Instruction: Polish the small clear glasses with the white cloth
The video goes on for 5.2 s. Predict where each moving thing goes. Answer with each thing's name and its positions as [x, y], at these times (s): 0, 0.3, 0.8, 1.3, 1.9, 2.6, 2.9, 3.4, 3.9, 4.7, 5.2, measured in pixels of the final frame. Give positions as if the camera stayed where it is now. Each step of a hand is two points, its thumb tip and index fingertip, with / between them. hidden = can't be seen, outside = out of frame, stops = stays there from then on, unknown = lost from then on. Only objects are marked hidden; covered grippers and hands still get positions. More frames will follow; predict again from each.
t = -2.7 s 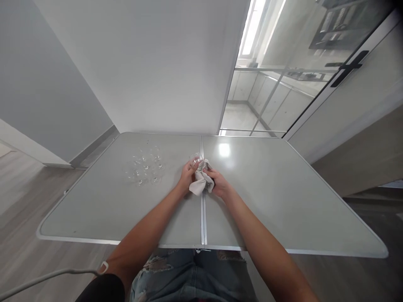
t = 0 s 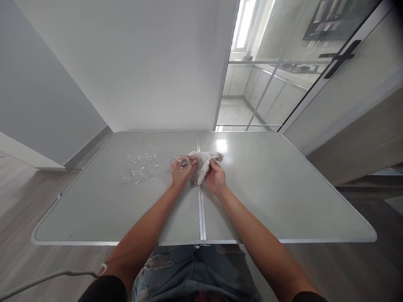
white cloth: hidden [200, 169] [201, 168] [198, 173] [203, 173] [212, 183] [211, 185] [209, 183] [223, 177] [227, 176] hidden
small clear stemmed glass: [182, 164] [179, 160] [182, 162] [184, 162] [187, 162] [188, 158] [196, 166] [207, 165] [226, 154] [220, 152] [221, 146]
left hand: [197, 161]/[193, 160] [194, 159]/[189, 159] [196, 160]/[191, 159] [198, 162]/[192, 159] [203, 168]/[197, 164] [198, 163]/[195, 161] [200, 166]/[200, 165] [203, 167]/[206, 164] [200, 163]/[203, 164] [200, 164]/[202, 166] unknown

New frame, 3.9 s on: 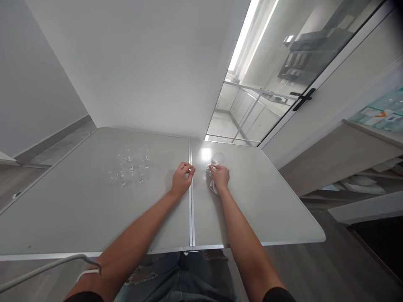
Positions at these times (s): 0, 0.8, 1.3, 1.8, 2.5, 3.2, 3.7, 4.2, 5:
white cloth: [212, 184] [216, 183] hidden hidden [218, 181] [214, 167] [210, 166] [208, 169] [209, 169]
small clear stemmed glass: [217, 162] [211, 160] [213, 154] stops
small clear stemmed glass: [139, 175] [139, 175] [139, 175] [175, 160] [200, 167] [199, 168] [201, 171] stops
right hand: [211, 166]/[212, 167] [211, 168]/[215, 165] [152, 175]/[150, 165] [179, 162]/[181, 163] [214, 166]/[212, 159] [218, 161]/[218, 162] [210, 167]/[209, 161] [212, 172]/[208, 160] [215, 169]/[209, 160]

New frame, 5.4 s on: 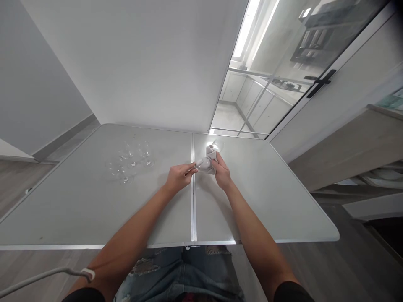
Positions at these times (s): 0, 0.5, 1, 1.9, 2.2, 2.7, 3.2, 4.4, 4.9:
white cloth: [210, 159] [207, 161] [208, 162] [205, 165] [208, 166] [204, 159] [210, 172] [211, 171] [203, 173]
left hand: [196, 170]/[197, 165] [197, 169]/[197, 165] [198, 171]/[198, 166] [198, 168]/[195, 171] [200, 174]/[195, 177] [197, 169]/[192, 170] [202, 174]/[195, 176] [200, 170]/[195, 173] [200, 167]/[195, 172]
right hand: [213, 159]/[208, 152] [210, 163]/[205, 156] [211, 162]/[206, 158] [223, 155]/[209, 155] [219, 155]/[208, 156] [197, 170]/[190, 163] [220, 157]/[210, 160] [218, 155]/[208, 154] [212, 158]/[199, 156]

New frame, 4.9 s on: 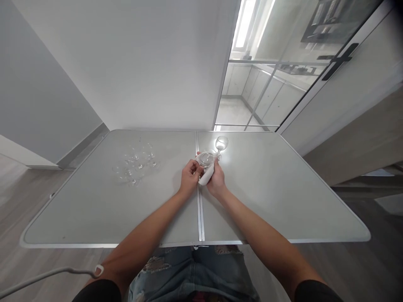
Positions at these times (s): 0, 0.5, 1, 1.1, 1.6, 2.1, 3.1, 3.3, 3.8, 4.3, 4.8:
white cloth: [207, 172] [200, 174] [201, 180] [200, 181] [200, 179] [206, 180] [198, 174] [199, 179] [200, 183] [201, 183] [208, 176]
small clear stemmed glass: [205, 161] [199, 157] [189, 161] [189, 161] [188, 159] [190, 161] [179, 158] [181, 157] [189, 160] [190, 161] [181, 158]
left hand: [204, 166]/[199, 171] [198, 163]/[196, 171] [194, 160]/[191, 153] [196, 161]/[189, 153] [194, 160]/[191, 154] [191, 162]/[194, 156] [183, 155]/[179, 150] [187, 156]/[179, 149] [199, 163]/[187, 151] [200, 166]/[189, 152] [188, 158]/[178, 149]
right hand: [216, 156]/[202, 155] [201, 162]/[199, 165] [195, 169]/[193, 174] [193, 173]/[194, 172] [195, 171]/[196, 175] [198, 167]/[198, 179] [203, 161]/[200, 165] [199, 163]/[198, 167] [196, 170]/[197, 170] [195, 170]/[196, 171] [204, 165]/[208, 172]

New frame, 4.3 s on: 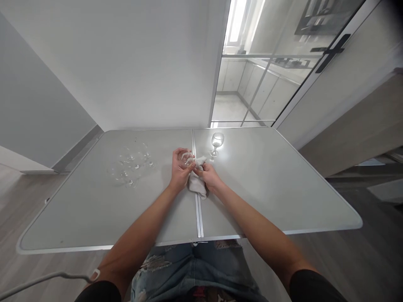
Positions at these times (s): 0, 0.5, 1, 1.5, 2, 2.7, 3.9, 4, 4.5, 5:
white cloth: [198, 180] [204, 173] [207, 182] [227, 174] [240, 168] [233, 167] stops
small clear stemmed glass: [186, 159] [176, 157] [181, 157] [201, 162] [253, 145] [231, 151] [225, 151] [226, 151] stops
left hand: [195, 164]/[185, 151] [183, 156]/[173, 148] [184, 157]/[174, 149] [200, 169]/[191, 153] [194, 161]/[195, 160] [201, 166]/[202, 166] [156, 150]/[148, 142] [155, 150]/[149, 142] [154, 152]/[157, 146] [161, 151]/[146, 141]
right hand: [192, 168]/[193, 168] [200, 163]/[205, 169] [196, 175]/[200, 179] [194, 172]/[193, 172] [240, 148]/[240, 148] [229, 153]/[229, 152] [229, 154]/[231, 150] [229, 154]/[231, 150] [230, 154]/[234, 150] [232, 154]/[236, 150]

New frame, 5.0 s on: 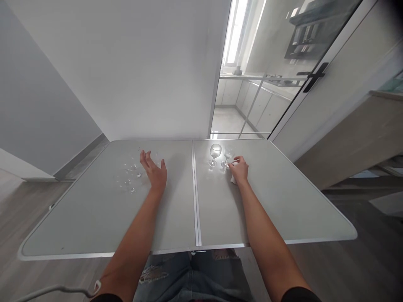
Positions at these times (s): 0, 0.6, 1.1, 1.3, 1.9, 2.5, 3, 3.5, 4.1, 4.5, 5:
white cloth: [233, 176] [235, 164] [206, 169] [206, 169] [198, 179] [195, 180] [196, 185] [202, 172] [205, 170] [204, 169] [204, 172]
small clear stemmed glass: [152, 165] [172, 160] [191, 170] [190, 173] [186, 171] [176, 165] [177, 166] [193, 171] [197, 172] stops
left hand: [164, 159]/[150, 150] [179, 163]/[169, 152] [192, 178]/[191, 163] [192, 180]/[191, 164] [196, 178]/[189, 169] [186, 169]/[180, 166] [185, 169]/[181, 166] [195, 179]/[193, 167] stops
right hand: [230, 164]/[234, 160] [247, 157]/[247, 155] [214, 161]/[217, 165] [211, 165]/[216, 166] [200, 179]/[202, 166] [201, 175]/[197, 172] [202, 174]/[199, 172] [200, 172]/[202, 170] [203, 173]/[200, 159] [201, 174]/[200, 159] [205, 171]/[201, 160]

